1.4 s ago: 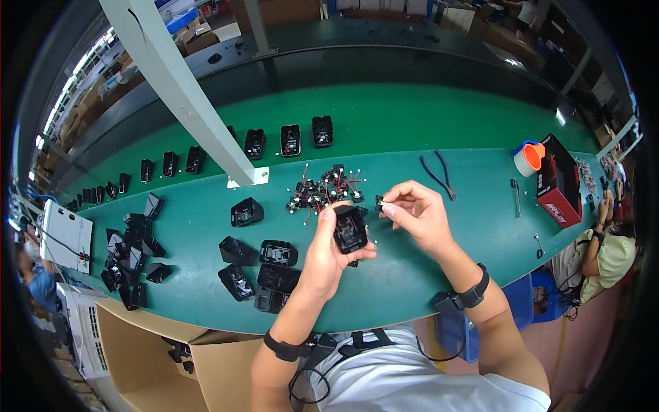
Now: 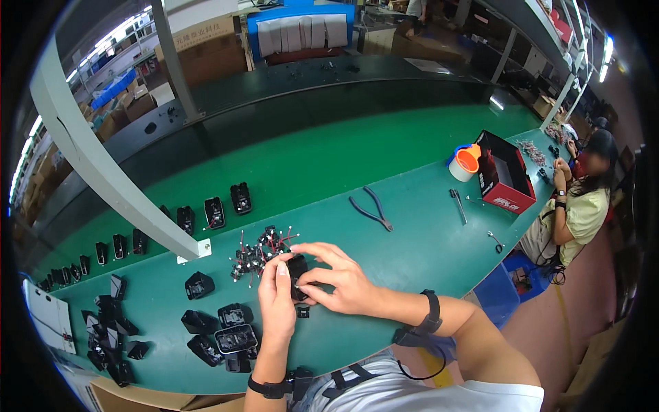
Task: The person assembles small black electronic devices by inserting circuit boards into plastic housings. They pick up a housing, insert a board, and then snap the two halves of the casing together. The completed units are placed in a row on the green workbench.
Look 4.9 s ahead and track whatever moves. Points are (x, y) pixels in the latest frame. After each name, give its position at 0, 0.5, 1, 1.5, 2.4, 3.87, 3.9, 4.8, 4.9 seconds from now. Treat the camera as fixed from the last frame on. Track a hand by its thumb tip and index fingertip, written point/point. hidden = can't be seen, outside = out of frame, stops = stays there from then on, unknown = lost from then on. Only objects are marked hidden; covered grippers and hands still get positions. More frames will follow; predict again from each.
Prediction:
black plastic housing: (297, 276) (298, 279) (276, 260) (285, 178) (247, 195) stops
black plastic housing: (235, 314) (235, 314) (235, 314) (237, 312) (306, 289) (301, 286) (301, 286) (284, 288) (282, 293)
small wired circuit board: hidden hidden hidden hidden (311, 239) (317, 290) (317, 291) (308, 286) (311, 290)
left hand: (278, 264)/(291, 257) (279, 269)/(287, 257) (276, 262)/(273, 245) (268, 333)/(238, 308) (324, 291)/(299, 258) (327, 279)/(297, 278) (326, 279)/(297, 277) (310, 283)/(289, 275) (311, 285)/(292, 280)
right hand: (306, 289)/(303, 280) (304, 303)/(297, 285) (301, 279)/(293, 261) (292, 193)/(290, 179) (310, 247)/(308, 238) (326, 289)/(326, 284) (326, 290)/(326, 285) (319, 307)/(310, 293) (320, 313)/(310, 295)

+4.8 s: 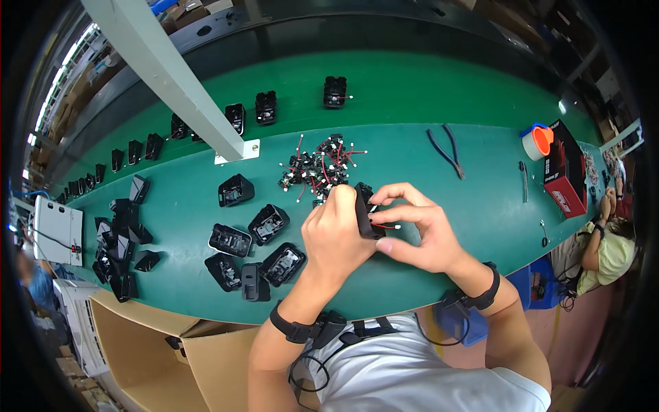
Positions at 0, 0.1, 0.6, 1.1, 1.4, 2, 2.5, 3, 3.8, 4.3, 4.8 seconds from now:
black plastic housing: (367, 212) (363, 218) (359, 210) (388, 106) (387, 102) (332, 112) stops
black plastic housing: (268, 224) (268, 224) (268, 224) (274, 218) (278, 213) (290, 202) (307, 193) (362, 204) (364, 204) (358, 215) (360, 234)
small wired circuit board: hidden hidden hidden hidden hidden (355, 159) (380, 188) (381, 208) (374, 212) hidden hidden
left hand: (369, 214)/(351, 200) (371, 217)/(354, 206) (364, 205)/(347, 178) (306, 237)/(285, 202) (297, 214)/(284, 192) (271, 169)/(302, 166) (336, 199)/(318, 159) (376, 230)/(355, 171) (377, 237)/(362, 173) (371, 234)/(366, 163) (396, 250)/(364, 190)
right hand: (378, 245)/(372, 226) (376, 253)/(372, 228) (406, 195)/(390, 194) (392, 123)/(391, 110) (404, 118)/(398, 101) (359, 160)/(362, 153) (380, 190)/(374, 180) (390, 208)/(388, 199) (383, 220)/(380, 213) (384, 235)/(376, 221) (395, 231)/(390, 241)

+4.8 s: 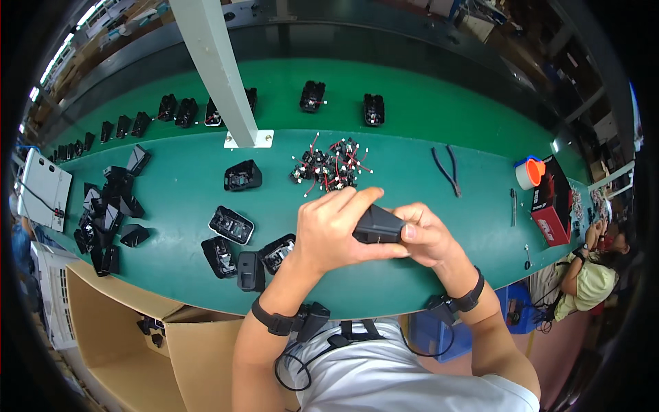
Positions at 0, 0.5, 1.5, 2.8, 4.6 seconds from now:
black plastic housing: (378, 226) (412, 114) (386, 111) stops
black plastic housing: (278, 252) (290, 247) (313, 237) (370, 224) (345, 224)
small wired circuit board: (355, 244) (355, 244) (364, 230) (380, 227) hidden
left hand: (399, 250)/(376, 190) (331, 237)/(311, 195) (326, 255)/(323, 208) (361, 249)/(373, 206) (318, 240)/(337, 199)
right hand: (402, 231)/(395, 241) (406, 131)/(411, 120) (367, 225)/(365, 221) (387, 234)/(387, 225) (497, 121)/(492, 112)

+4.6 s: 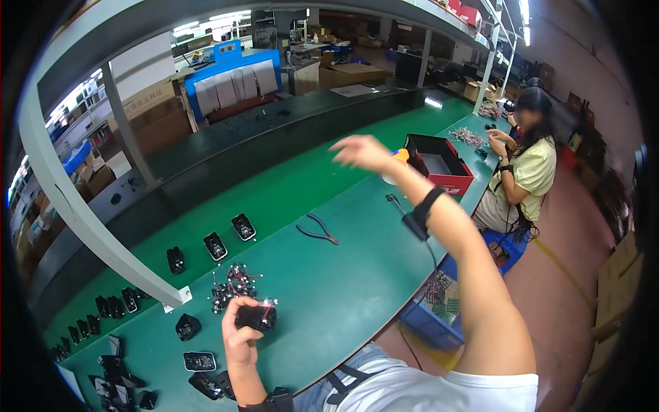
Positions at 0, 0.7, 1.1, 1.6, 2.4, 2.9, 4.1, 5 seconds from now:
black plastic housing: (255, 317) (270, 318) (273, 323) (274, 206) (252, 224) stops
black plastic housing: (226, 384) (226, 384) (226, 384) (237, 379) (254, 371) (268, 359) (284, 291) (279, 306)
small wired circuit board: (282, 295) (282, 295) (282, 295) (282, 295) (277, 296) (287, 282) (293, 280) hidden
left hand: (257, 335)/(253, 304) (259, 332)/(253, 288) (271, 338)/(259, 284) (255, 358)/(233, 330) (262, 377)/(249, 362) (277, 369)/(264, 351) (263, 288)/(276, 284) (259, 292)/(277, 310)
right hand: (347, 159)/(341, 155) (287, 332)/(279, 321) (300, 341)/(290, 332) (283, 225)/(277, 214) (281, 297)/(277, 284) (290, 282)/(279, 278) (301, 279)/(298, 271) (295, 312)/(286, 305)

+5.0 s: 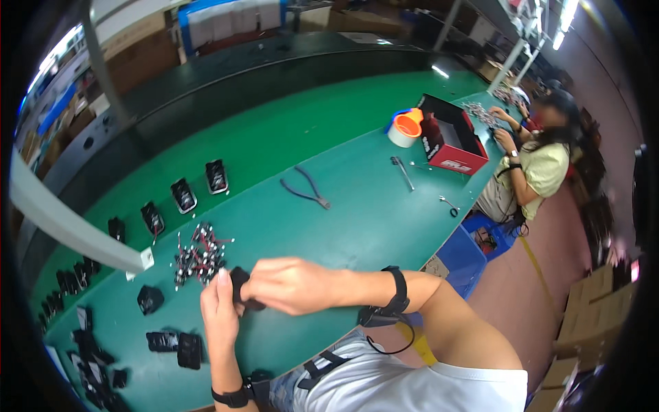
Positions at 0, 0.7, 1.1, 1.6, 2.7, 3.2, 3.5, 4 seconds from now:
black plastic housing: (243, 287) (243, 289) (249, 281) (224, 168) stops
red and black cardboard box: (451, 135) (451, 135) (451, 135) (451, 135) (465, 135) (372, 38) (201, 115) (153, 229)
left hand: (219, 269)/(240, 289) (210, 268)/(242, 281) (223, 266)/(244, 253) (222, 263)/(225, 253) (261, 283)/(260, 278) (267, 279)/(263, 270) (187, 267)/(190, 230) (123, 325)/(117, 242)
right hand: (261, 297)/(251, 291) (264, 310)/(249, 296) (270, 296)/(258, 270) (236, 192)/(242, 178) (439, 159)/(448, 156) (356, 148)/(355, 135) (189, 228)/(185, 213) (184, 308)/(165, 284)

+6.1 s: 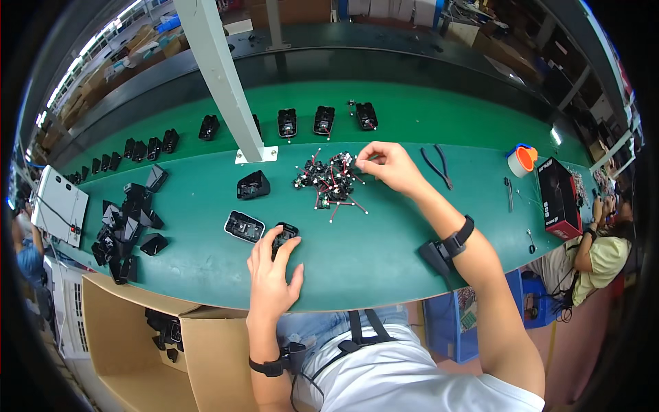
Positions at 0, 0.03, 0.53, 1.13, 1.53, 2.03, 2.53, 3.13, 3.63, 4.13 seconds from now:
black plastic housing: (285, 238) (285, 239) (321, 164) (360, 183) (375, 191) (373, 192) (376, 191) (365, 183) (371, 183) (386, 118)
small wired circuit board: (355, 165) (356, 164) (354, 161) (386, 185) (386, 193) (382, 204) (381, 206) hidden hidden hidden
left hand: (294, 267)/(293, 245) (296, 266)/(294, 245) (340, 185)/(326, 149) (360, 196)/(347, 152) (370, 218)/(369, 175) (359, 195)/(370, 175) (362, 191)/(371, 172) (356, 181)/(359, 175) (357, 182)/(354, 190) (270, 240)/(239, 213)
right hand: (358, 166)/(358, 160) (360, 165)/(360, 159) (355, 163)/(357, 156) (390, 187)/(387, 178) (393, 196)/(392, 187) (388, 207)/(390, 201) (386, 210)/(389, 202) (380, 220)/(373, 202) (385, 205)/(375, 194) (389, 135)/(384, 123)

